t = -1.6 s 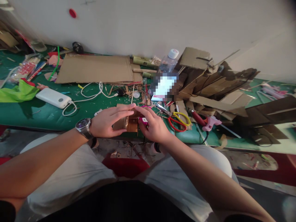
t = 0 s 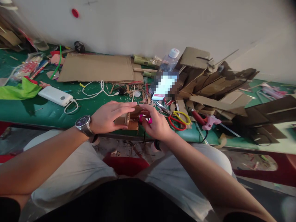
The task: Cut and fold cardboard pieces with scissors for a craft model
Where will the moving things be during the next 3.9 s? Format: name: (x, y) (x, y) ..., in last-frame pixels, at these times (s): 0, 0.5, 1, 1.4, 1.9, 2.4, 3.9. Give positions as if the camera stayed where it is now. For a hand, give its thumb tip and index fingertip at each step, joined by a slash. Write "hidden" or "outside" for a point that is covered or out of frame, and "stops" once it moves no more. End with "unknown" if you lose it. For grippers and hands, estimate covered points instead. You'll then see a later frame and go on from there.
folded cardboard piece: (130, 116) (132, 115) (132, 117) (126, 121) (123, 128) (127, 125) (127, 110)
left hand: (129, 127)/(136, 111) (129, 126)/(135, 103) (131, 127)/(133, 111) (127, 123)/(130, 114) (125, 121)/(128, 116) (125, 123)/(130, 114) (122, 120)/(124, 116)
right hand: (145, 119)/(139, 106) (144, 120)/(140, 104) (144, 120)/(141, 111) (137, 129)/(134, 124) (136, 139)/(128, 133) (140, 128)/(128, 123) (139, 104)/(143, 93)

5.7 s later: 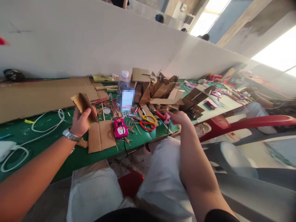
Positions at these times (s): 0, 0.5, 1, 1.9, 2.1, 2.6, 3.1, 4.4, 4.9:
folded cardboard piece: (85, 106) (88, 107) (90, 108) (93, 110) (93, 109) (95, 109) (92, 104) (101, 113) (101, 115)
red and yellow scissors: (145, 121) (145, 121) (145, 121) (145, 121) (145, 121) (147, 120) (117, 144) stops
pink hot glue gun: (167, 117) (174, 111) (173, 102) (161, 111) (166, 112) stops
right hand: (166, 112)/(169, 118) (169, 113)/(172, 112) (168, 105)/(171, 104) (156, 115)/(158, 113) (148, 125)/(147, 118) (149, 124)/(148, 119) (114, 148)/(109, 141) (115, 142)/(109, 143) (116, 142)/(109, 144)

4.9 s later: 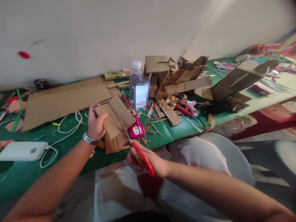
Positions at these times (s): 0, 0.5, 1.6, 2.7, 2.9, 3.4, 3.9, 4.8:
folded cardboard piece: (114, 116) (112, 117) (114, 119) (120, 123) (119, 124) (118, 122) stops
left hand: (106, 114)/(99, 107) (106, 115)/(101, 106) (93, 104)/(107, 103) (102, 107)/(112, 108) (104, 108)/(113, 109) (100, 107)/(110, 106) (100, 107)/(109, 104) (106, 111)/(111, 104)
right hand: (131, 148)/(124, 147) (131, 148)/(124, 149) (130, 150)/(126, 153) (130, 149)/(127, 154) (129, 150)/(127, 156) (128, 150)/(128, 155) (127, 152)/(129, 154) (126, 152)/(130, 152)

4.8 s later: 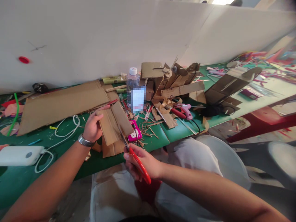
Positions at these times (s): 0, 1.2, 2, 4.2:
folded cardboard piece: (115, 123) (105, 112) (105, 112) hidden
red and yellow scissors: (131, 153) (129, 158) (166, 120) (170, 119)
long cardboard strip: (183, 90) (183, 90) (183, 90) (89, 168)
left hand: (103, 114)/(108, 108) (96, 110)/(96, 110) (97, 111)/(94, 114) unknown
right hand: (122, 154)/(126, 154) (121, 161)/(127, 160) (166, 117)/(167, 111) (129, 158)/(116, 165)

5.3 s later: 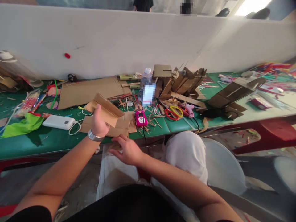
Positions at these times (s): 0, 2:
long cardboard strip: (107, 126) (114, 128)
right hand: (109, 151)/(112, 140) (127, 142)/(124, 139)

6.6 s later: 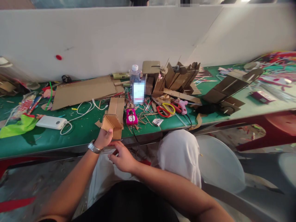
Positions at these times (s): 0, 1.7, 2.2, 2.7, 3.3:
folded cardboard piece: (112, 124) hidden (58, 133) (72, 126) (84, 120)
long cardboard strip: (116, 115) (115, 113) (95, 119) (86, 118) (92, 124)
right hand: (109, 156)/(106, 146) (126, 134)/(119, 131) (110, 139)/(101, 138) (104, 140)/(96, 139) (115, 132)/(111, 130)

